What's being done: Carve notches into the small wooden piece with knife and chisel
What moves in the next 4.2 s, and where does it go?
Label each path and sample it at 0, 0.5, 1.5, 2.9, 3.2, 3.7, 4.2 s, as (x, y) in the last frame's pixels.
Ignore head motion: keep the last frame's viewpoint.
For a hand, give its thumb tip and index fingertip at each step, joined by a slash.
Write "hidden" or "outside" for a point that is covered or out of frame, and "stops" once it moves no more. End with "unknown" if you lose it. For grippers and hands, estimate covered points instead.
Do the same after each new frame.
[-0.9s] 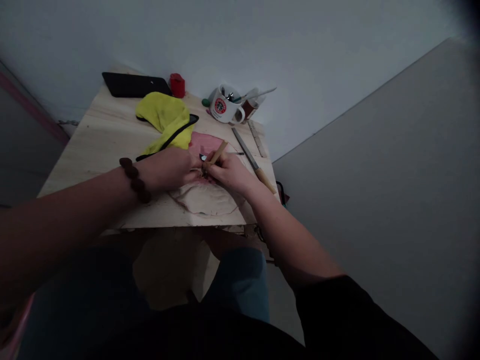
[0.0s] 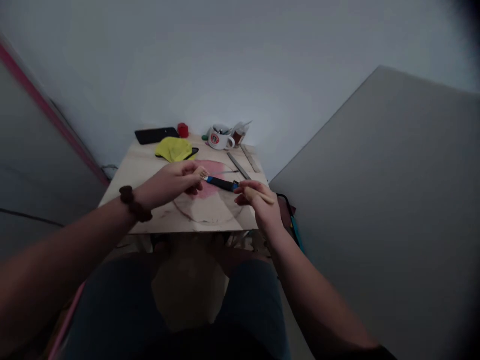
small notched wooden piece: (202, 174) (254, 274) hidden hidden hidden hidden hidden
small wooden-handled chisel: (257, 194) (312, 296) hidden hidden hidden hidden hidden
left hand: (209, 176)/(202, 185) (272, 288)/(257, 289) unknown
right hand: (243, 191)/(239, 186) (276, 292)/(273, 255) unknown

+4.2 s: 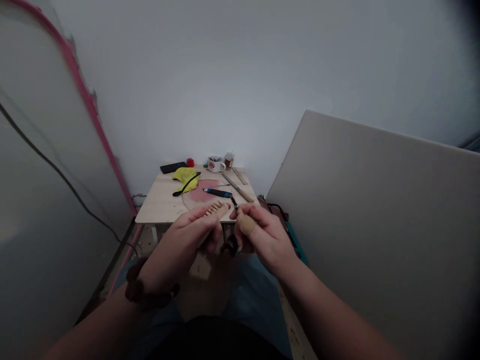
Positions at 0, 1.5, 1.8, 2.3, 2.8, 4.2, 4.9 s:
small notched wooden piece: (217, 210) (217, 226) (219, 228) (223, 234) (230, 238) stops
small wooden-handled chisel: (239, 215) (238, 260) (238, 264) (242, 260) (248, 257) stops
left hand: (223, 214)/(221, 229) (234, 232)/(231, 249) (236, 235)/(232, 250) (240, 240)/(234, 259) (245, 247)/(238, 263) (244, 241)/(241, 262) (246, 245)/(241, 262)
right hand: (234, 211)/(229, 222) (233, 243)/(223, 255) (235, 244)/(225, 258) (237, 247)/(228, 262) (243, 249)/(235, 266) (243, 254)/(234, 267) (246, 255)/(238, 267)

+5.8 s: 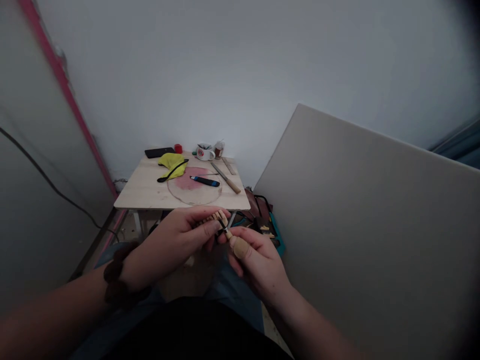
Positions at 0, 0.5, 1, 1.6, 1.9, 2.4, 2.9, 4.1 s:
small notched wooden piece: (215, 218) (202, 208) (187, 197) (176, 188) (182, 185) (183, 175) (192, 178) (185, 179)
small wooden-handled chisel: (231, 238) (216, 223) (190, 202) (188, 184) (188, 184) (203, 184) (203, 173) (191, 166)
left hand: (226, 220)/(223, 236) (213, 213)/(210, 220) unknown
right hand: (227, 235)/(217, 243) (214, 220)/(207, 222) (193, 208)/(188, 200) (183, 187)/(186, 193) (183, 186)/(185, 191) (202, 186)/(200, 181) (197, 170)/(196, 177) (185, 165)/(188, 169)

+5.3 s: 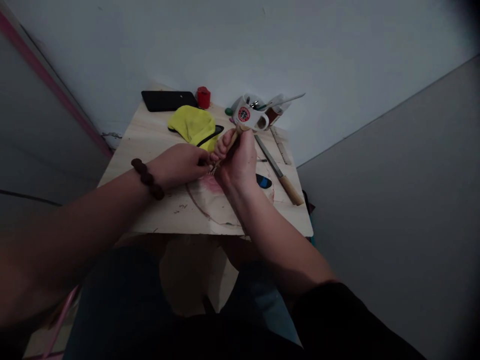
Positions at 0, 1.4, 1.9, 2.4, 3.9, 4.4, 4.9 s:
small wooden-handled chisel: (229, 145) (227, 151) (226, 151) (226, 152) (229, 151) (226, 152) (235, 167)
right hand: (253, 114)/(230, 143) (243, 124)/(225, 151) unknown

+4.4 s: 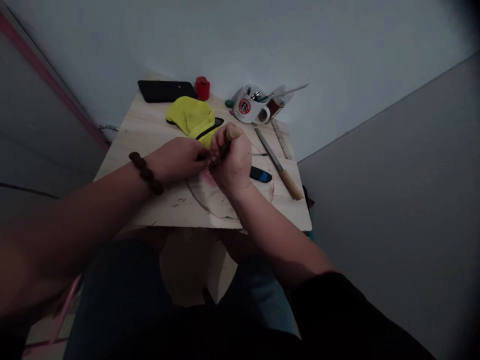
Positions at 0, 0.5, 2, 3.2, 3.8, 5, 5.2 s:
small wooden-handled chisel: (226, 144) (235, 160) (233, 160) (227, 156) (223, 158) (233, 156) (236, 158)
right hand: (231, 120)/(221, 144) (223, 156)/(231, 169) (216, 165)/(218, 162) (213, 164)/(215, 165) (212, 166)/(215, 167) (216, 161)/(218, 167) (222, 161)/(220, 166)

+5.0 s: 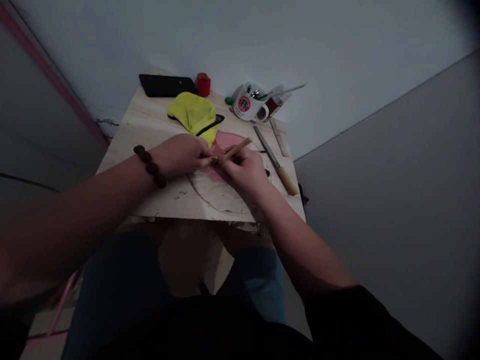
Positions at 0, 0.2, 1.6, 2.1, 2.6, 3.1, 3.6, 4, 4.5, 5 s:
small notched wooden piece: (213, 160) (214, 160) (212, 160) (213, 160) (210, 160) (211, 160) (210, 159) (211, 160) (226, 162) (247, 166)
small wooden-handled chisel: (233, 151) (236, 153) (233, 152) (230, 155) (225, 154) (227, 155) (225, 153) (226, 152) (253, 152) (289, 186)
right hand: (217, 156)/(218, 161) (222, 156)/(220, 161) (219, 155)/(217, 158) (217, 158)/(215, 157) (214, 160)/(213, 155) (215, 160)/(213, 156) (214, 161)/(213, 153) (213, 159)/(214, 154) (237, 153)/(232, 153) (271, 179)/(265, 176)

